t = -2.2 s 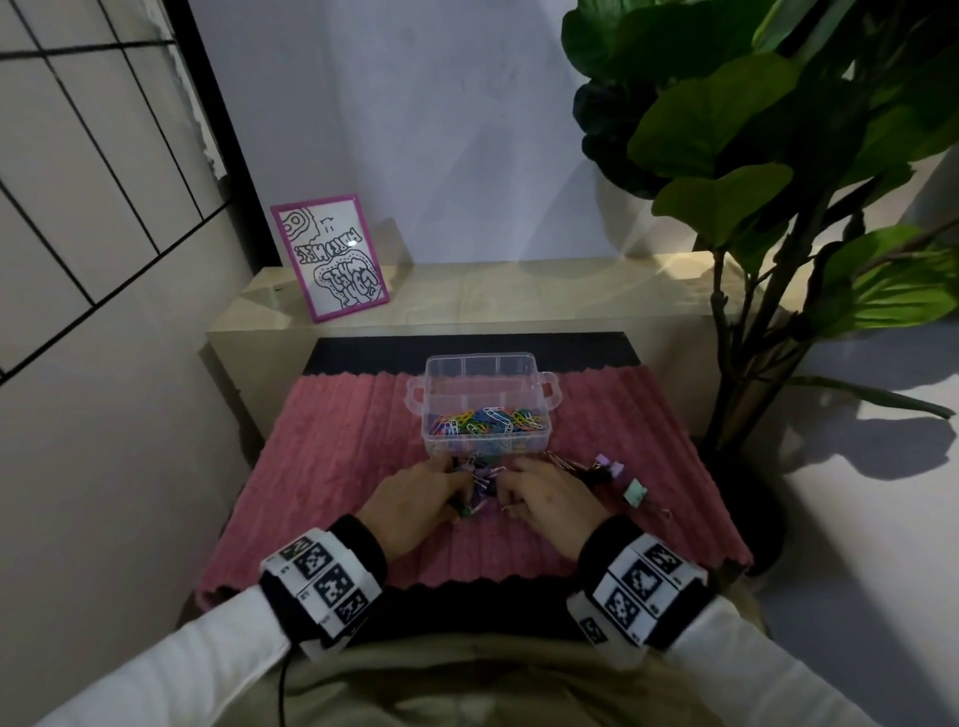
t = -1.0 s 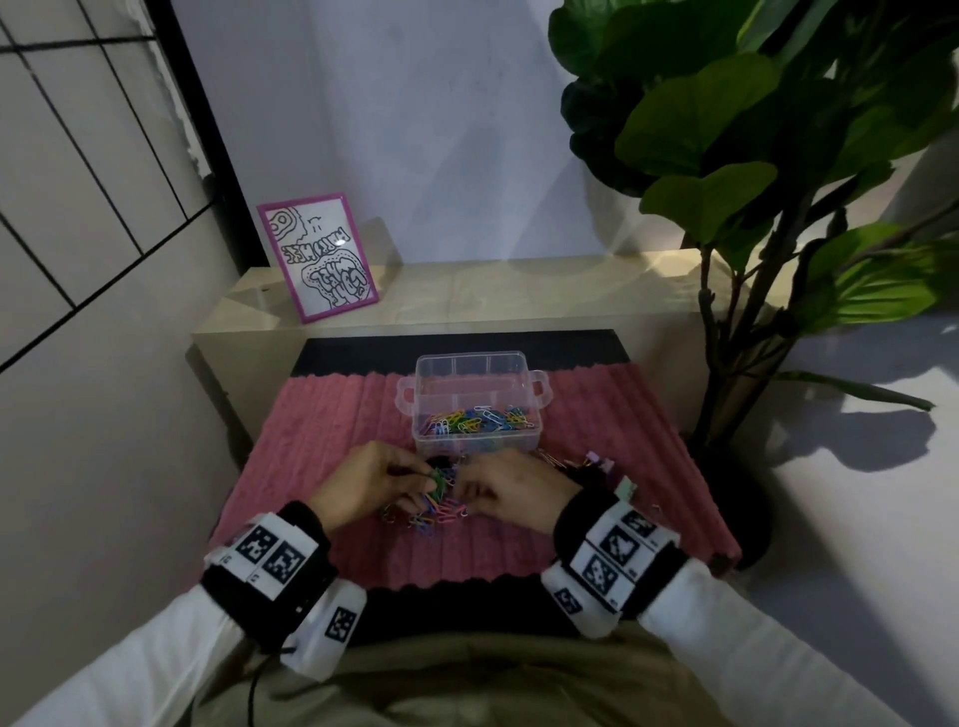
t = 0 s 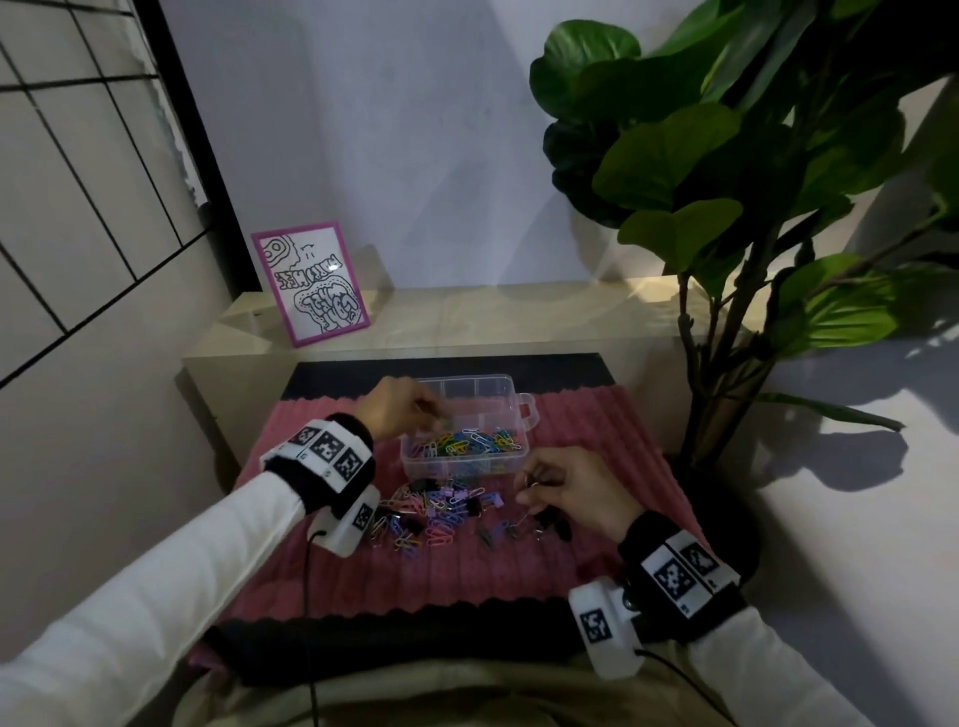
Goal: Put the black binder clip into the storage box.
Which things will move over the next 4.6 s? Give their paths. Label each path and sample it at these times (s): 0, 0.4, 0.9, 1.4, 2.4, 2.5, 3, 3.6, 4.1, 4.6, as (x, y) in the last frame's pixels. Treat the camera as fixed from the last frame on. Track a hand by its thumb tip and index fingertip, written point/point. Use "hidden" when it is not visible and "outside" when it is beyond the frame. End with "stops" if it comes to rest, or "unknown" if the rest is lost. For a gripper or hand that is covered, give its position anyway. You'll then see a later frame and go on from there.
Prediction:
pink paper clips: (439, 534) (439, 534) (439, 534) (432, 540) (486, 391) hidden hidden hidden hidden hidden
blue and white paper clips: hidden hidden hidden hidden (376, 535) (372, 532) (361, 524) (360, 529) (363, 503) (429, 418)
dark blue paper clips: (502, 532) (502, 532) (502, 532) (502, 532) (502, 532) (502, 532) (502, 480) (502, 417) hidden hidden
blue and yellow paper clips: hidden hidden hidden hidden (408, 544) (408, 544) (408, 544) (408, 544) (408, 544) (451, 486)
left hand: (433, 419)/(447, 412) (372, 462)/(391, 454) (388, 542)/(402, 512) (382, 537)/(385, 515) (374, 530)/(376, 524) (365, 529)/(368, 524) (357, 526)/(355, 520) (356, 533)/(355, 525) (364, 503)/(361, 497) (437, 415)/(436, 408)
right hand: (519, 499)/(522, 491) (507, 435)/(508, 429) (462, 454)/(449, 451) (443, 542)/(441, 533) (498, 396)/(484, 389) (503, 413)/(482, 409) (475, 546)/(483, 515) (503, 427)/(500, 424) (438, 506)/(430, 506) (409, 541)/(393, 532)

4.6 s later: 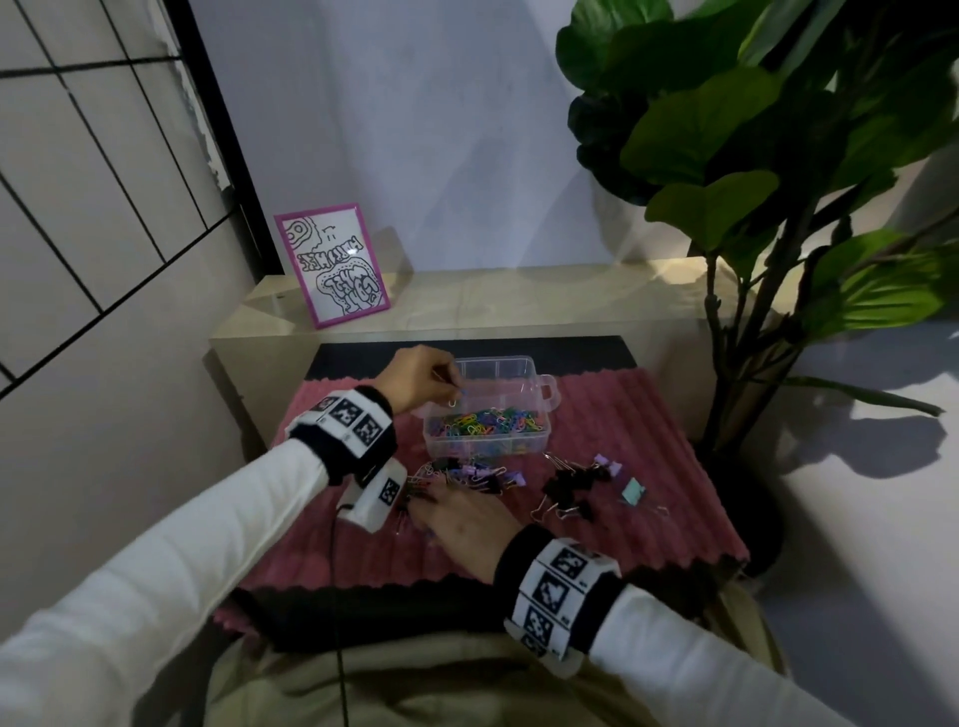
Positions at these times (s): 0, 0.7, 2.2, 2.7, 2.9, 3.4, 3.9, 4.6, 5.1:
blue and yellow paper clips: (473, 464) (526, 393) hidden hidden hidden hidden hidden hidden hidden
white paper clip: hidden hidden (495, 471) (501, 470) (503, 470) (509, 469) (515, 383) hidden hidden
green paper clip: hidden hidden hidden hidden hidden hidden (404, 485) (429, 430) (447, 389)
left hand: (459, 395)/(459, 388) (391, 434)/(403, 431) (363, 491)/(374, 487) (393, 510)/(406, 511) (410, 501)/(411, 503) (396, 460)/(405, 438) (397, 476)/(395, 466) (399, 492)/(398, 477) (438, 387)/(442, 383)
right hand: (433, 516)/(418, 507) (525, 403)/(512, 404) (514, 479)/(509, 473) (472, 483)/(491, 487) (490, 473)/(484, 466) (516, 484)/(507, 461) (511, 405)/(512, 399) (519, 441)/(507, 431) (498, 491)/(501, 481)

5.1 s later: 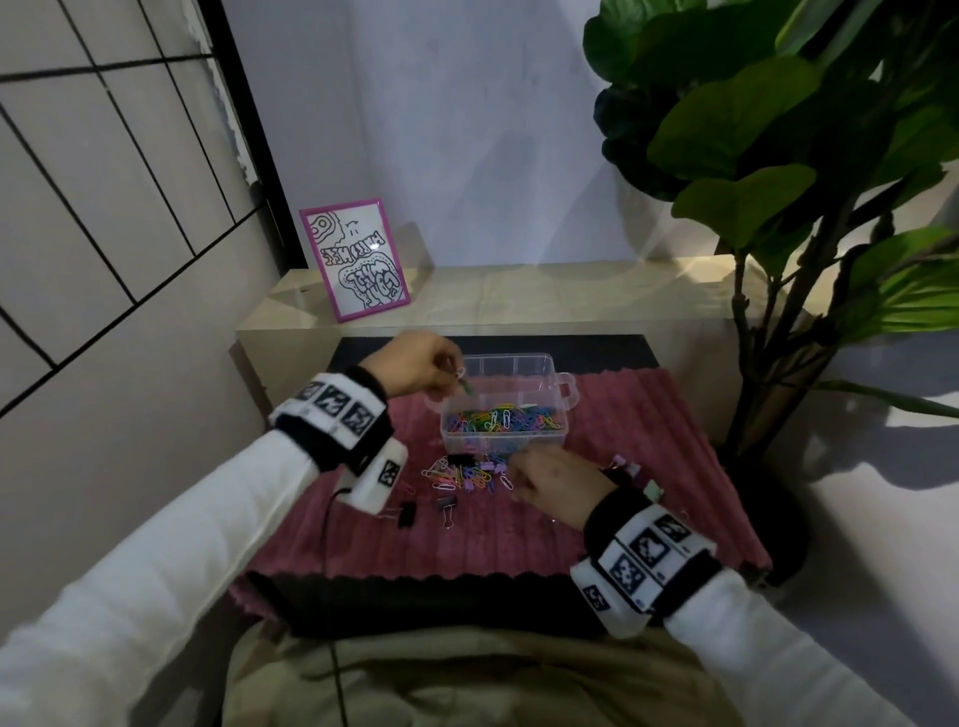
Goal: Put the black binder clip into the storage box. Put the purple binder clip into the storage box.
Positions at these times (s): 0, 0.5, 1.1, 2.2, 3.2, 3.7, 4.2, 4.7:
light pink paper clips: hidden hidden (440, 477) (441, 478) (454, 432) (491, 401) hidden hidden
purple paper clips: hidden hidden hidden hidden hidden (521, 485) (545, 385) hidden
left hand: (456, 383)/(460, 379) (477, 385)/(485, 381) (422, 492)/(431, 467) (431, 492)/(431, 474) (448, 440)/(450, 430) (479, 403)/(481, 395) (383, 395)/(389, 395) (282, 447)/(309, 434)
right hand: (513, 489)/(517, 478) (506, 487)/(510, 451) (526, 476)/(525, 470) (533, 442)/(521, 434) (492, 507)/(494, 469) (517, 501)/(510, 499) (543, 397)/(530, 399) (518, 446)/(505, 443)

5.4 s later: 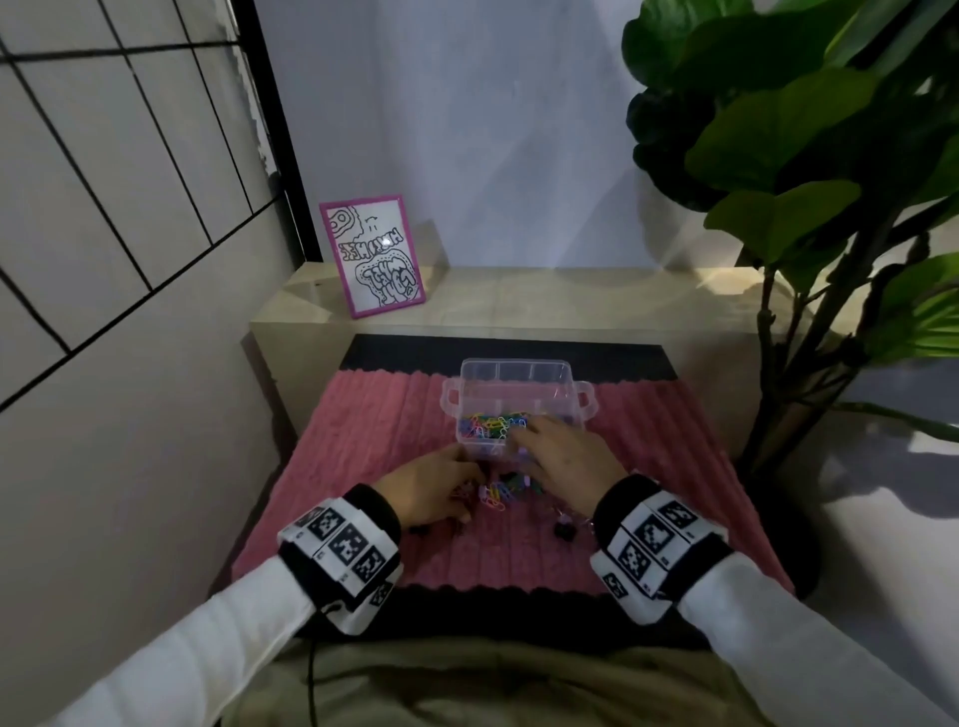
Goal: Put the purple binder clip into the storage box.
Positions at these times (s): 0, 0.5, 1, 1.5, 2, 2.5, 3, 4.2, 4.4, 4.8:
left hand: (469, 513)/(485, 474) (472, 522)/(491, 487) (475, 518)/(494, 482) (473, 521)/(490, 481) (473, 520)/(491, 481) (476, 524)/(492, 482) (465, 493)/(472, 481) (459, 399)/(490, 381) (424, 423)/(452, 423) (442, 460)/(476, 455)
right hand: (528, 460)/(512, 441) (538, 390)/(527, 383) (479, 406)/(473, 413) (486, 386)/(465, 395) (536, 454)/(525, 431) (556, 429)/(516, 421) (519, 475)/(510, 475) (559, 475)/(549, 469) (537, 410)/(529, 408) (529, 383)/(516, 384)

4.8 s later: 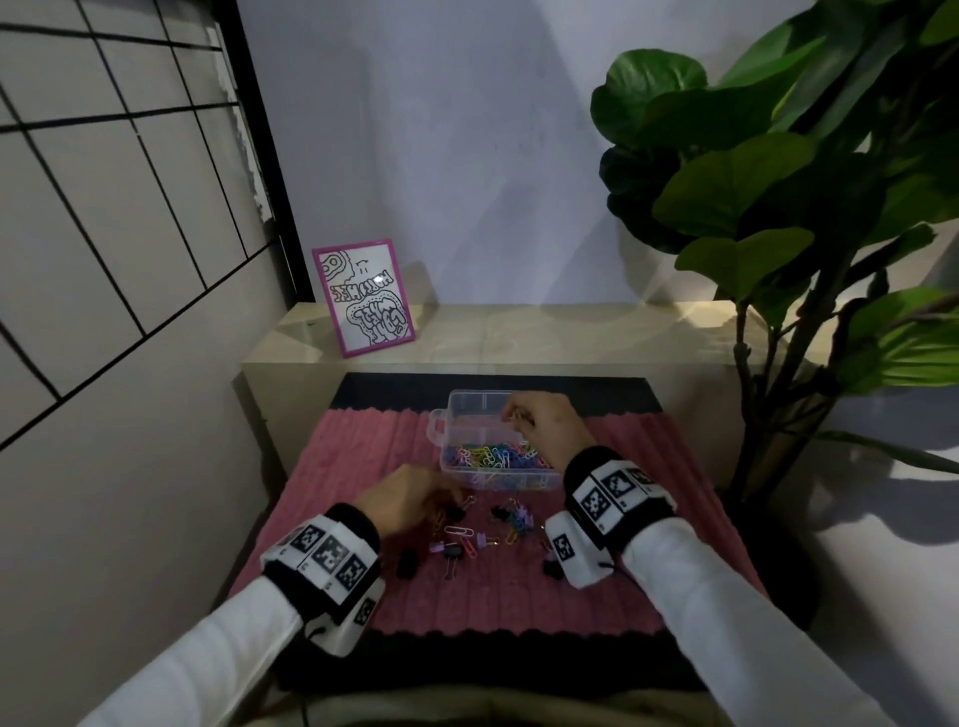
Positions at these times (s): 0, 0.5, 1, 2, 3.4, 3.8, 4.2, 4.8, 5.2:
black binder clip: (453, 553) (453, 553) (453, 553) hidden (389, 548) hidden hidden hidden hidden
green and blue paper clips: (517, 523) (517, 523) (517, 523) (517, 523) (536, 422) hidden hidden hidden hidden
left hand: (430, 500)/(465, 494) (444, 525)/(453, 497) (415, 501)/(423, 496) (465, 549)/(482, 541) (403, 532)/(418, 528) (469, 548)/(483, 516) (463, 540)/(466, 531) (448, 551)/(447, 545) (445, 551)/(467, 528)
right hand: (516, 421)/(503, 423) (512, 516)/(495, 515) (524, 532)/(522, 537) (535, 456)/(516, 458) (542, 425)/(530, 424) (522, 452)/(506, 455) (528, 493)/(514, 492) (537, 530)/(520, 531) (544, 492)/(537, 490)

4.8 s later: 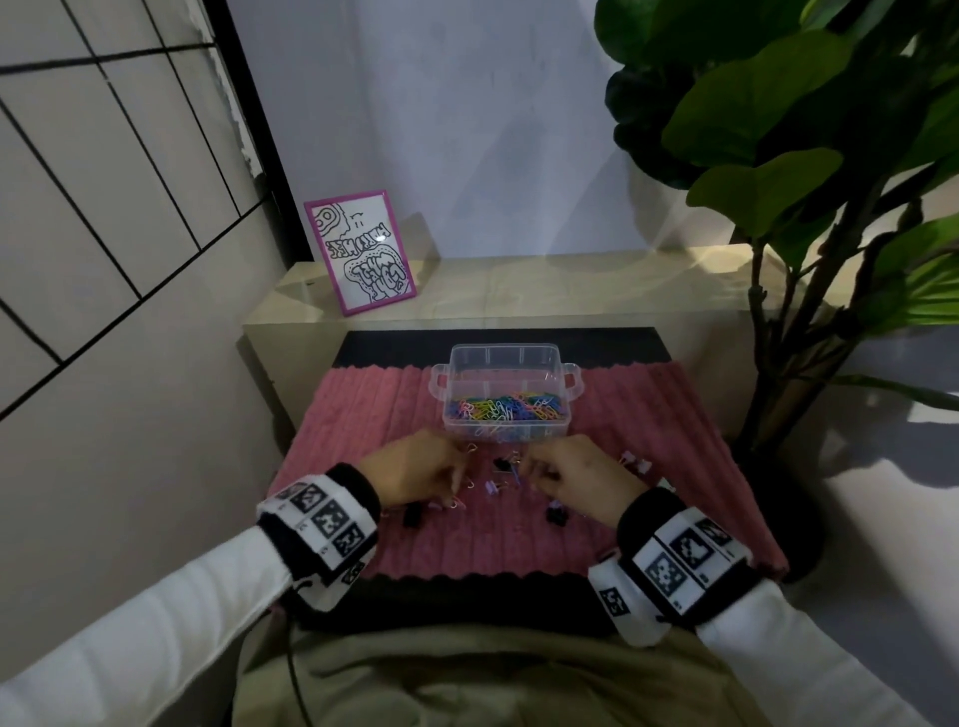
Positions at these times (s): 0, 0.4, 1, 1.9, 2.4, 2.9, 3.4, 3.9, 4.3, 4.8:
black binder clip: (412, 516) (412, 516) (412, 516) (412, 516) (412, 516) (412, 516) (412, 516) (420, 524) (382, 488) (381, 504)
black binder clip: hidden hidden (395, 496) (395, 496) (395, 496) (395, 496) (395, 496) (403, 518) (367, 490) (358, 502)
pink and white paper clips: hidden hidden (421, 444) (397, 461) (461, 390) hidden hidden hidden hidden hidden
left hand: (452, 501)/(451, 495) (449, 502)/(471, 479) (425, 441)/(420, 439) (401, 460)/(395, 458) (467, 382)/(475, 380) (409, 426)/(434, 416) (386, 556)/(382, 478) (429, 540)/(418, 508) (391, 513)/(391, 486) (388, 524)/(387, 501)
right hand: (540, 479)/(523, 481) (547, 442)/(541, 441) (556, 464)/(556, 458) (515, 459)/(511, 474) (581, 443)/(575, 439) (535, 378)/(520, 373) (560, 510)/(556, 483) (545, 519)/(542, 497) (570, 497)/(552, 491) (444, 530)/(444, 522)

